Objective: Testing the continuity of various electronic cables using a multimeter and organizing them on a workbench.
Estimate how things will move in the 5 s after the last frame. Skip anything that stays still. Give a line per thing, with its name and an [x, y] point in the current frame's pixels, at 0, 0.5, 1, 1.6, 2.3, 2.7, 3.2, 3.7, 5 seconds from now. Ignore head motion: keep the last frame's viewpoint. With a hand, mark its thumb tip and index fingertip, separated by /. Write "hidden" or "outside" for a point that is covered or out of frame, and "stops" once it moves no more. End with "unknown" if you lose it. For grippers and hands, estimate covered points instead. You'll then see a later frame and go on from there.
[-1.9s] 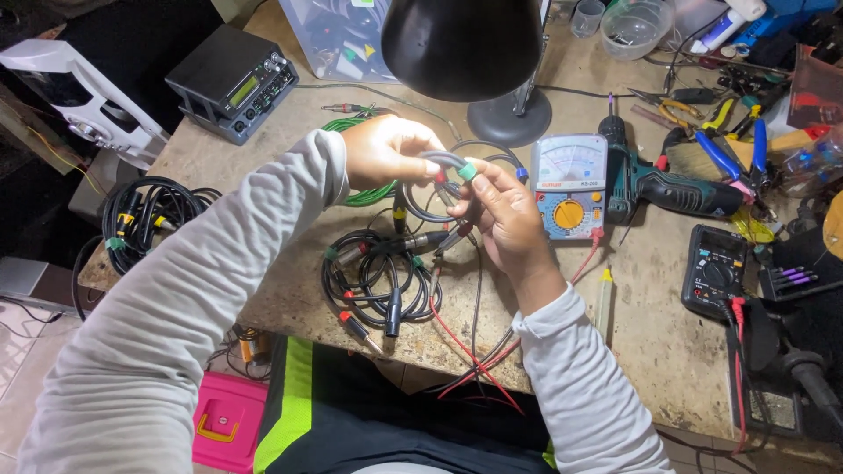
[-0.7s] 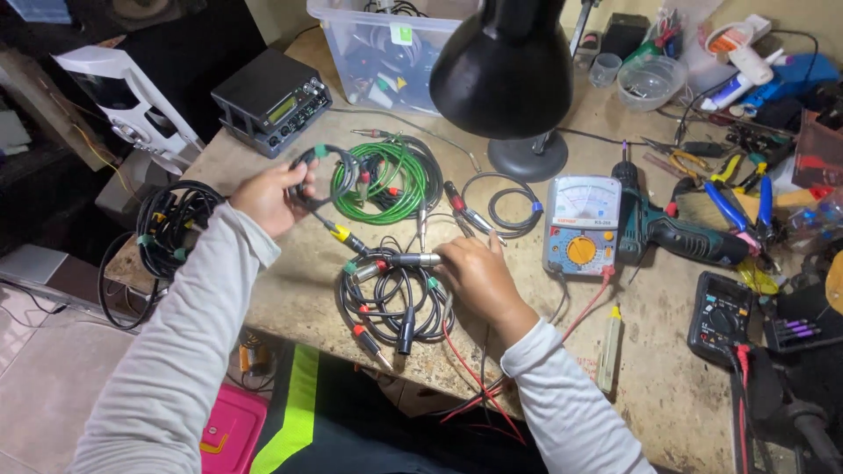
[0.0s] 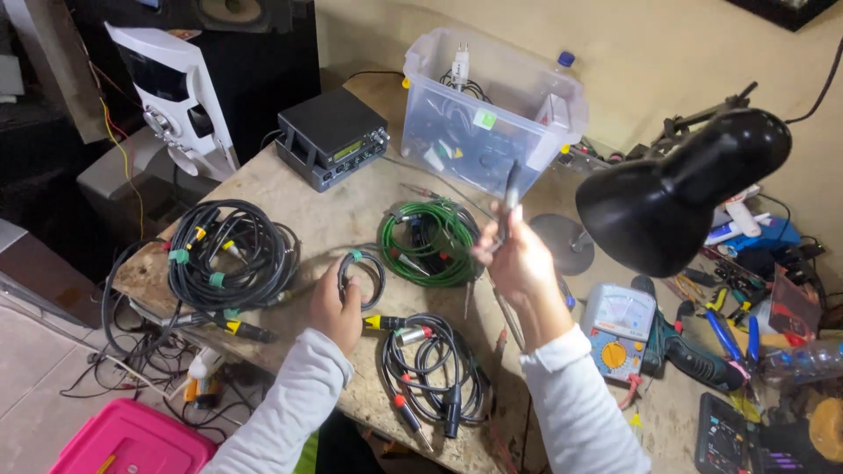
short black cable coil with yellow-banded plug: [361, 280] [360, 288] [372, 257] [478, 261] [452, 225] [548, 301] stops
green cable coil: [428, 244] [428, 244] [428, 244] [428, 244] [428, 244] [428, 244] [418, 243] [447, 193] [505, 308]
left hand: [355, 277]/[343, 258] [339, 276]/[349, 261] [363, 245]/[376, 227] [473, 234]/[486, 226] [457, 200]/[465, 199] [572, 273]/[582, 264] [392, 226]/[368, 216] [454, 145]/[452, 137] [533, 310]/[539, 299]
right hand: [515, 208]/[493, 206] [469, 144]/[465, 138] [519, 345]/[518, 335] [559, 438]/[549, 423] [547, 399]/[547, 375] [499, 405]/[500, 384] [517, 448]/[517, 424] [519, 441]/[521, 419] [538, 464]/[544, 441]

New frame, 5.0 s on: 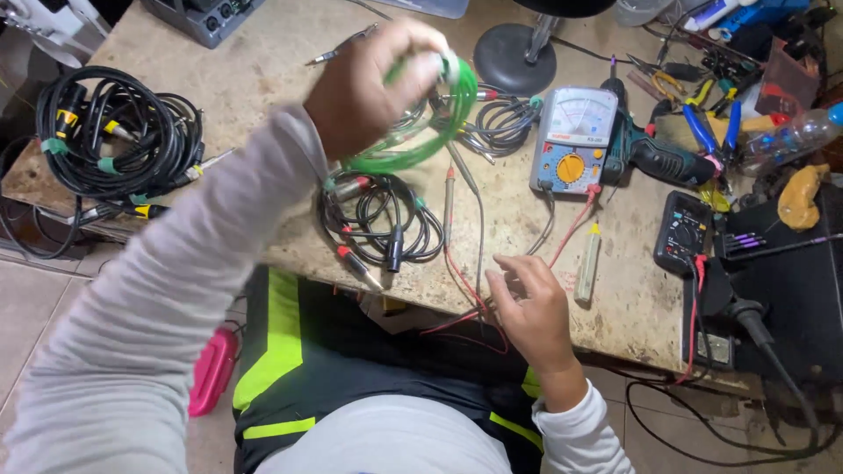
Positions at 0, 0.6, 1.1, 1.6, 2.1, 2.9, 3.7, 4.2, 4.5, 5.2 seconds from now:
green cable coil: [415, 116] [413, 227] [418, 243] [413, 245] [412, 242] [413, 245] [409, 232] stops
red-lead multimeter probe: [449, 196] [530, 238] [508, 231] [518, 216] [436, 170] [464, 135] [557, 108] [499, 147] stops
black-lead multimeter probe: [462, 169] [498, 205] [494, 208] [513, 199] [427, 147] [447, 172] [427, 179] [426, 179] [425, 175] [423, 183]
left hand: [441, 106]/[452, 95] [449, 295]/[464, 283] [396, 165]/[394, 152] [410, 118]/[422, 110] [405, 91]/[417, 95] [441, 100]/[452, 111] [425, 87]/[432, 111] [429, 86]/[437, 111] [439, 90]/[443, 115] [443, 101]/[437, 125]
right hand: [484, 277]/[491, 257] [581, 311]/[584, 277] [503, 246]/[514, 216] [512, 231]/[523, 229] [425, 171]/[430, 170] [440, 123]/[439, 120] [507, 90]/[508, 74] [463, 110]/[468, 105] [459, 113]/[459, 112] [458, 111]/[457, 112]

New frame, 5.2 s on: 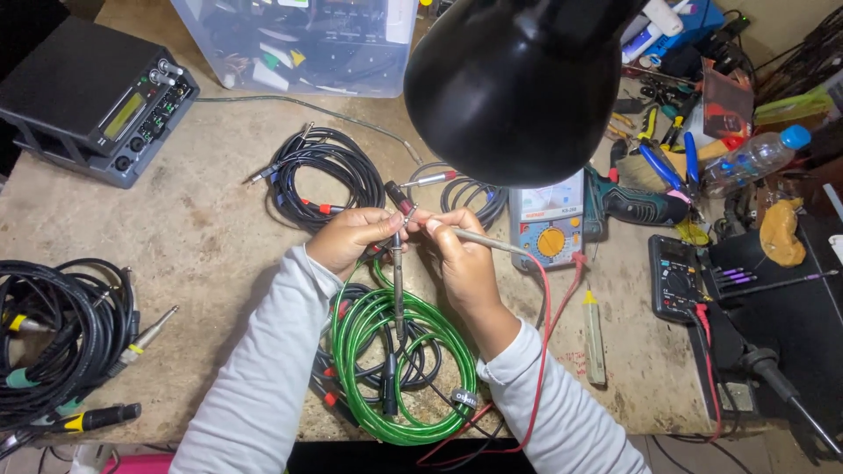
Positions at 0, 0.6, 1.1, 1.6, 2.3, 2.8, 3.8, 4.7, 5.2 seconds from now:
red-lead multimeter probe: [474, 237] [472, 235] [470, 236] [473, 236] [471, 236] [471, 238] [475, 249] [471, 266] [464, 264]
black-lead multimeter probe: [398, 276] [396, 275] [403, 276] [404, 282] [409, 302] [411, 310] [416, 286] hidden hidden
left hand: [406, 209]/[404, 232] [410, 209]/[402, 232] [415, 214]/[403, 239] [411, 222]/[418, 226] [424, 262]/[421, 262] [425, 270]/[421, 269] [424, 245]/[422, 248] [377, 239]/[394, 217] [358, 235]/[370, 213]
right hand: [425, 221]/[424, 220] [426, 217]/[426, 216] [425, 221]/[426, 221] [428, 219]/[427, 219] [425, 213]/[426, 212] [425, 215]/[425, 216] [436, 215]/[427, 204] [441, 262]/[436, 232] [468, 264]/[449, 240]

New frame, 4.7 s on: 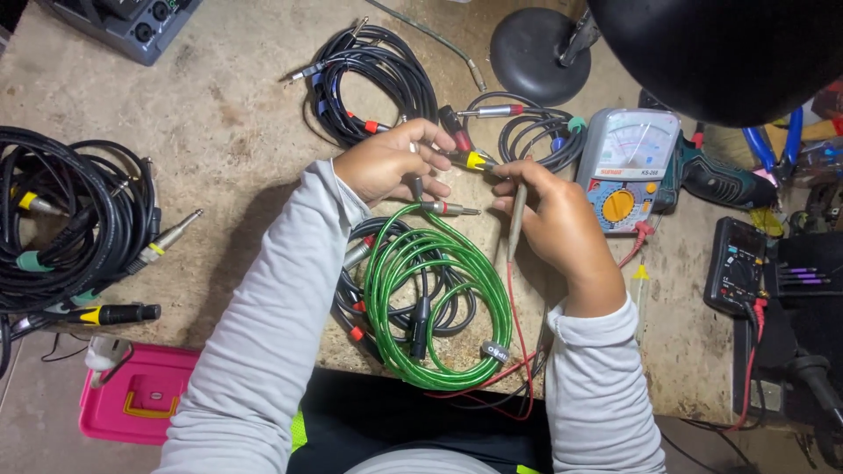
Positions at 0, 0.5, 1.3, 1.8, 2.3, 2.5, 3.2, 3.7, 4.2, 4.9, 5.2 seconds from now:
green cable coil: [437, 305] [439, 305] [439, 307] [439, 307] [439, 307] [438, 308] [437, 303] [447, 294] [485, 283] [382, 229] [395, 227]
red-lead multimeter probe: [518, 215] [510, 210] [492, 206] hidden hidden hidden [532, 227] stops
left hand: [427, 167]/[448, 145] [408, 159]/[427, 135] [422, 148]/[430, 93] [427, 128]/[429, 120] [431, 129]/[431, 127] [431, 130]/[431, 127] [397, 175]/[392, 171] [328, 223]/[318, 219] [397, 378]/[403, 286] [346, 300]/[359, 316] [370, 254]/[352, 276]
right hand: [494, 204]/[495, 170] [522, 211]/[506, 182] [470, 203]/[472, 189] [469, 199]/[468, 182] [464, 203]/[462, 180] [463, 202]/[461, 178] [476, 324]/[501, 222] [507, 283]/[514, 248] [573, 291]/[565, 248] [417, 220]/[416, 193] [444, 207]/[453, 199]

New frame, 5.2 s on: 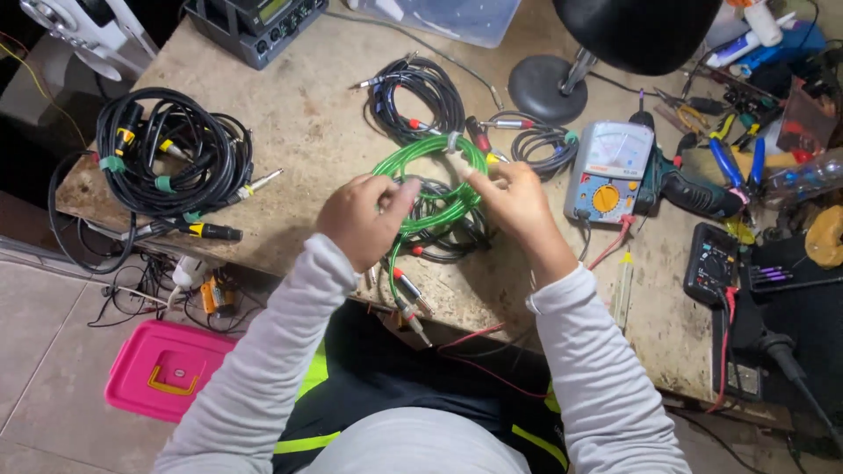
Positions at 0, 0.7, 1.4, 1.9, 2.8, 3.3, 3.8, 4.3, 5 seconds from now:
green cable coil: [428, 187] [340, 80] [492, 287] [461, 126] [468, 227] [457, 230] [449, 230] stops
thin black cable loop: hidden hidden hidden hidden hidden hidden [413, 85] [401, 75] [354, 42]
left hand: [412, 187]/[394, 213] outside [500, 290]/[505, 327] [385, 20]/[464, 90] [376, 188]/[428, 192] [392, 204]/[406, 209] [404, 148]/[415, 125] [384, 92]/[388, 83] [317, 42]/[335, 36]
right hand: [467, 169]/[474, 174] [389, 241]/[393, 228] [546, 223]/[476, 238] [468, 319]/[453, 273] [522, 226]/[503, 200] [480, 219]/[490, 193] [500, 208]/[503, 199] [513, 209]/[510, 208] [500, 192]/[508, 177]

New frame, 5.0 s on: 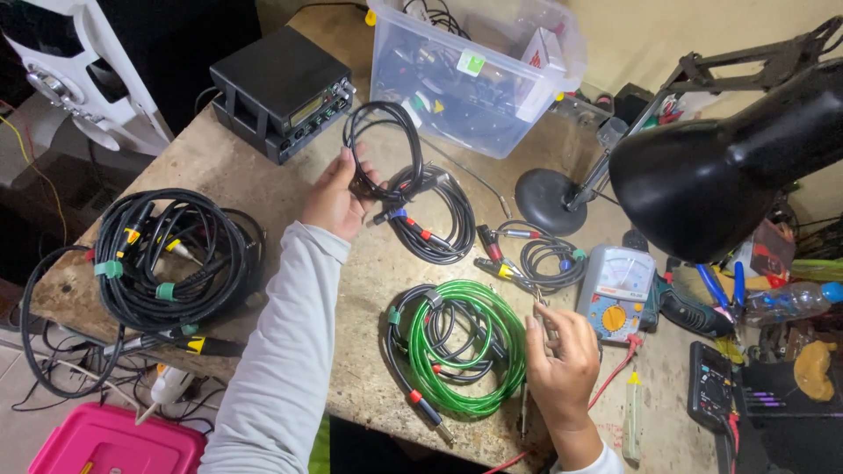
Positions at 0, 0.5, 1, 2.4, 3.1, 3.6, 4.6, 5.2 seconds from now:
green cable coil: [466, 348] [466, 348] [466, 348] [466, 348] [466, 348] [467, 346] [378, 290] [378, 290]
black cable coil with blue ties: [432, 215] [432, 215] [430, 212] [443, 192] [390, 158] [421, 163] [415, 251] [481, 374]
thin black cable loop: [383, 153] [446, 69] hidden hidden hidden hidden hidden hidden
black XLR cable coil with red bands and green ties: [444, 342] [444, 342] [444, 342] [444, 342] [444, 342] [444, 343] [372, 319] [372, 319]
red-lead multimeter probe: [537, 313] [537, 313] [537, 313] [537, 313] [537, 313] [537, 313] [537, 313] [570, 375]
left hand: [347, 151]/[364, 145] [367, 156]/[380, 146] [407, 211]/[380, 206] [393, 179]/[395, 159] [345, 153]/[336, 142] [374, 162]/[363, 142] [366, 293]/[342, 258] [491, 423]/[489, 418]
right hand: [526, 318]/[533, 302] [474, 98]/[467, 111] [493, 191]/[493, 190] [551, 345]/[549, 339] [547, 340]/[548, 334] [499, 378]/[517, 336] [507, 370]/[524, 345] [574, 402]/[584, 376]

